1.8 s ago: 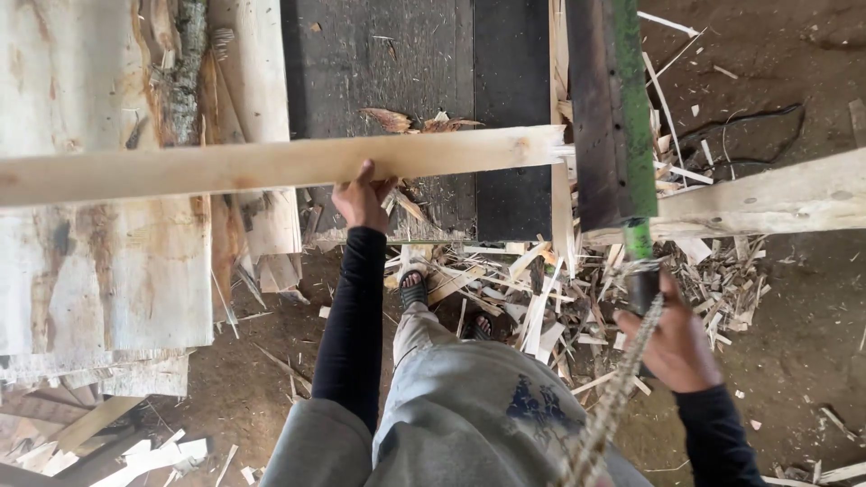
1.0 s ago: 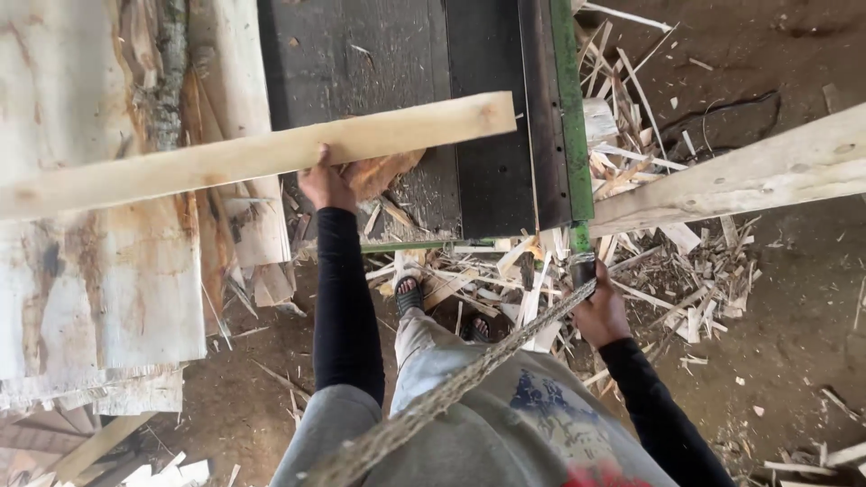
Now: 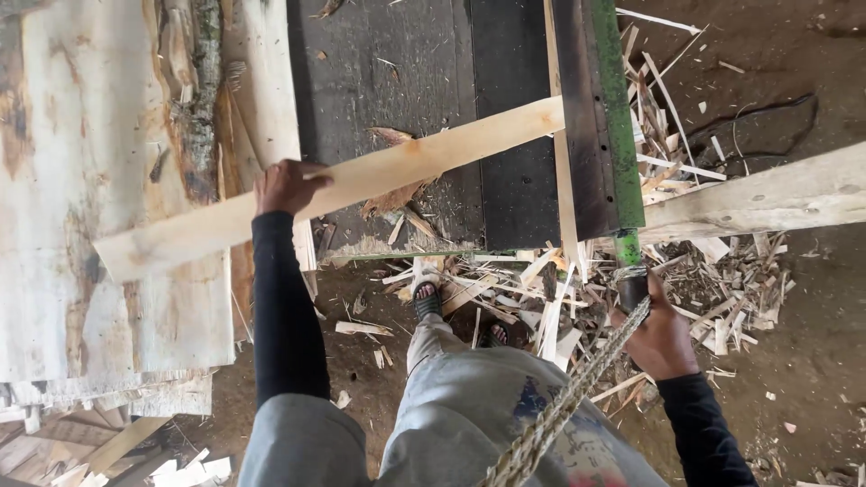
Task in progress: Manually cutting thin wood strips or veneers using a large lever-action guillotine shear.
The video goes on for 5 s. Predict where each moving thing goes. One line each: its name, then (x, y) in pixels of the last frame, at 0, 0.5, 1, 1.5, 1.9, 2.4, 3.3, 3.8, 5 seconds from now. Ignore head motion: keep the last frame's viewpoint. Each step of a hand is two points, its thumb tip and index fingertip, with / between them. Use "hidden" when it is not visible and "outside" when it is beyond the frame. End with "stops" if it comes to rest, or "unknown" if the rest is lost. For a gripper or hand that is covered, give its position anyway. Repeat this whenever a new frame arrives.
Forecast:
straight pale veneer strip: (338, 185) (348, 146) (347, 133) (358, 158) (335, 142) (320, 143) stops
pale veneer strip with a ragged edge: hidden hidden hidden hidden hidden hidden (741, 76) (540, 95) (426, 3)
green guillotine shear lever with blade: (609, 129) (593, 135) (624, 128) (585, 141) (645, 137) (626, 107) stops
left hand: (328, 181)/(324, 171) (339, 149)/(334, 137) (328, 133)/(319, 120) (337, 155)/(329, 145) (305, 144)/(284, 123) (405, 333)/(399, 316) (530, 231)/(531, 208) (549, 165)/(548, 143) (425, 62)/(425, 50)
right hand: (613, 311)/(637, 267) (612, 305)/(624, 280) (630, 309)/(644, 273) (588, 313)/(607, 281) (638, 301)/(640, 282) (574, 244)/(577, 233) (779, 273)/(774, 245) (656, 287)/(669, 234) (617, 221)/(614, 200)

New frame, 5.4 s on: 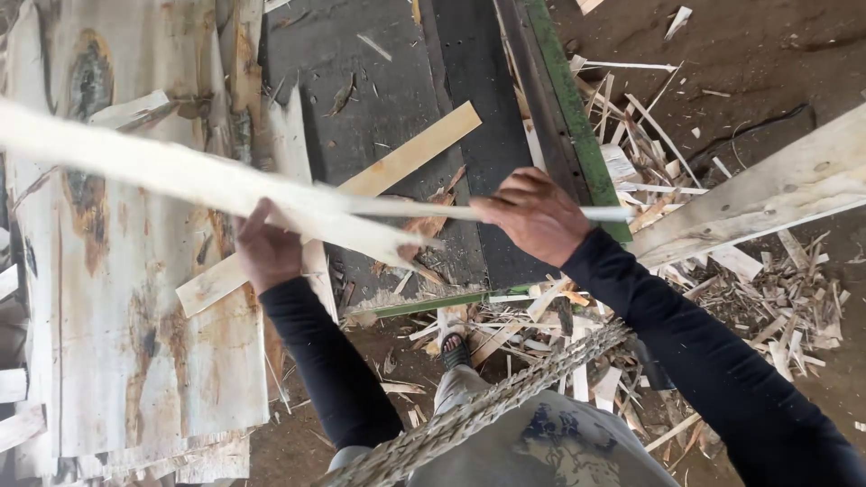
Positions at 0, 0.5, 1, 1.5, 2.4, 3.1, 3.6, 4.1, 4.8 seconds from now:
straight pale veneer strip: (345, 198) (345, 198) (345, 198) (345, 198) (345, 198) (345, 198) (345, 198) (345, 198) (283, 185)
pale veneer strip with a ragged edge: (203, 179) (250, 285) (266, 261) (331, 234) (292, 239) (473, 203) (498, 192) (499, 162) (499, 162)
green guillotine shear lever with blade: (575, 142) (575, 142) (557, 165) (563, 166) (562, 176) (560, 151) (555, 153) (555, 141) (551, 143)
left hand: (274, 209)/(254, 182) (324, 261)/(303, 266) (383, 232)/(372, 236) (397, 220)/(398, 218) (395, 234)/(390, 231) (481, 314)/(474, 294) (503, 291)/(499, 264) (452, 227)/(440, 206) (370, 162)/(335, 149)
right hand: (488, 221)/(486, 202) (644, 266)/(646, 246) (607, 354)/(625, 292) (607, 348)/(610, 319) (603, 328)/(609, 317) (612, 342)/(618, 317) (607, 342)/(616, 308) (597, 335)/(618, 311) (594, 343)/(614, 322)

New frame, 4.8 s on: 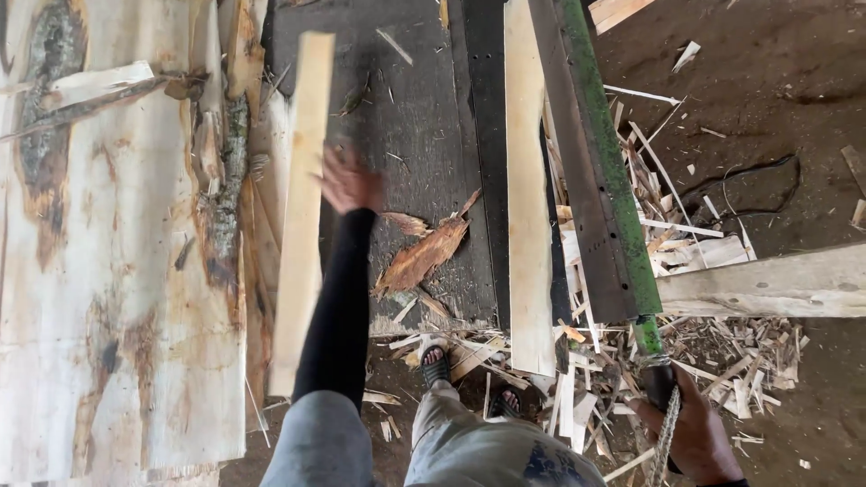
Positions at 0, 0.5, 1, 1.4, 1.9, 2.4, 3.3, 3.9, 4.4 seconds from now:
pale veneer strip with a ragged edge: (528, 187) (524, 185) (537, 173) (538, 168) (544, 169) (546, 172) (531, 181) (523, 180) (518, 177)
green guillotine shear lever with blade: (609, 183) (612, 183) (617, 186) (625, 189) (621, 186) (618, 197) (606, 201) (584, 194) (594, 187)
left hand: (388, 174)/(350, 156) (536, 356)/(526, 334) (555, 322)/(538, 307) (542, 292)/(522, 263) (548, 293)/(527, 257) (552, 296)/(530, 261) (539, 292)/(517, 257) (531, 288)/(510, 258) (499, 291)/(503, 281)
right hand: (634, 399)/(652, 374) (633, 399)/(649, 374) (644, 401)/(654, 372) (652, 402)/(663, 370) (662, 403)/(669, 353) (653, 406)/(665, 361) (635, 394)/(649, 350) (610, 379)/(623, 349) (616, 382)/(629, 353)

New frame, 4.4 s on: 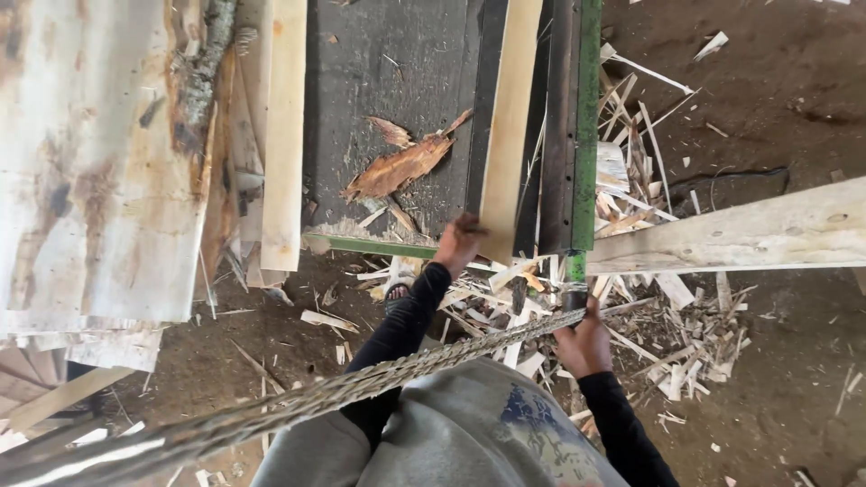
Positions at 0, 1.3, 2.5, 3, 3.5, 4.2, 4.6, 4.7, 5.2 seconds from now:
pale veneer strip with a ragged edge: (511, 115) (482, 131) (373, 176) (340, 163) (335, 155) (324, 148) (328, 140) stops
green guillotine shear lever with blade: (580, 135) (595, 137) (583, 127) (579, 136) (582, 153) (565, 162) (584, 151) (594, 149) (573, 138)
left hand: (472, 223)/(478, 217) (440, 250)/(425, 236) (310, 237)/(298, 217) (272, 160)/(272, 147) (409, 157)/(436, 125) (410, 169)/(426, 133) (401, 173)/(412, 124) (403, 171)/(410, 121) (390, 161)/(394, 120)
right hand: (561, 321)/(579, 297) (544, 352)/(552, 347) (561, 311)/(578, 289) (559, 311)/(581, 280) (562, 314)/(589, 283) (543, 308)/(567, 291) (560, 314)/(583, 301) (568, 310)/(591, 296) (557, 313)/(563, 306)

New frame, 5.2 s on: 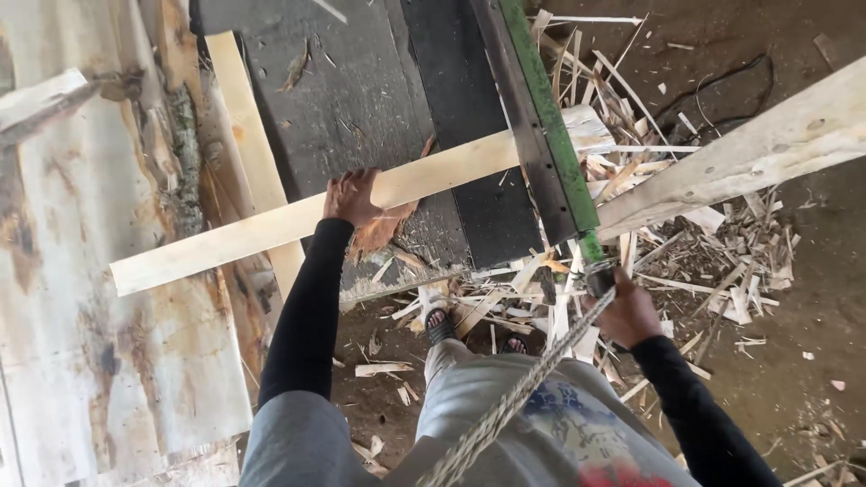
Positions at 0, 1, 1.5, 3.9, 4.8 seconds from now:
straight pale veneer strip: (260, 169) (260, 169) hidden (217, 214) hidden
pale veneer strip with a ragged edge: (318, 212) (355, 199) (376, 191) (202, 196) hidden
green guillotine shear lever with blade: (551, 129) (570, 178) (23, 311) stops
right hand: (595, 302)/(598, 293) (627, 282)/(621, 273) (520, 331)/(509, 313) (435, 313)/(418, 295) (273, 413)/(262, 406)

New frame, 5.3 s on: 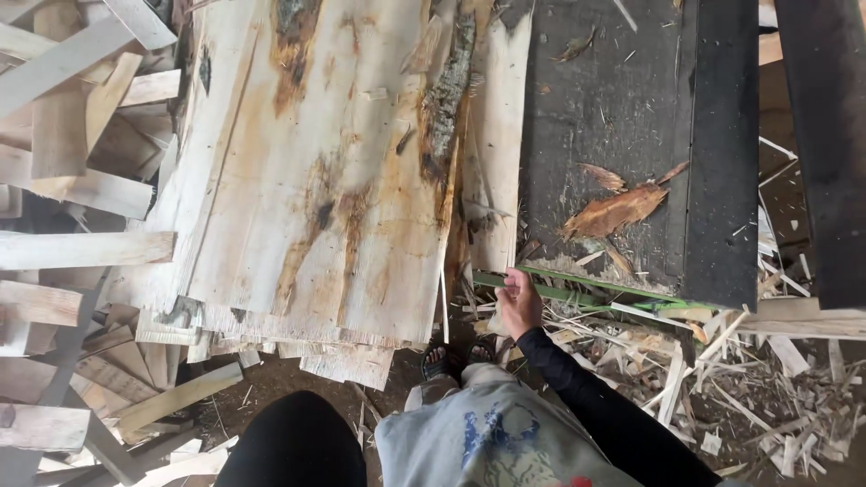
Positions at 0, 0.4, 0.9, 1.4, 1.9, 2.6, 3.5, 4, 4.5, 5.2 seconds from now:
large veneer sheet with bark patches: (338, 135) (338, 135) (338, 135) (338, 135) (338, 135) (381, 122) (337, 92) (169, 83) (158, 123) (195, 115)
left hand: (287, 183)/(107, 62) (507, 240)/(296, 97) (463, 324)/(441, 298) (453, 380)/(448, 373) (342, 346)/(301, 349) (281, 289)/(237, 303) (277, 295)/(293, 289) (255, 312)/(279, 300) (236, 332)/(281, 313) (359, 348)/(362, 302)
right hand: (498, 289)/(509, 270) (498, 273)/(518, 248) (493, 247)/(504, 246) (511, 248)/(515, 249) (474, 267)/(485, 244) (471, 255)/(477, 237) (345, 223)/(360, 201) outside (395, 274)/(420, 243) (459, 289)/(484, 281)

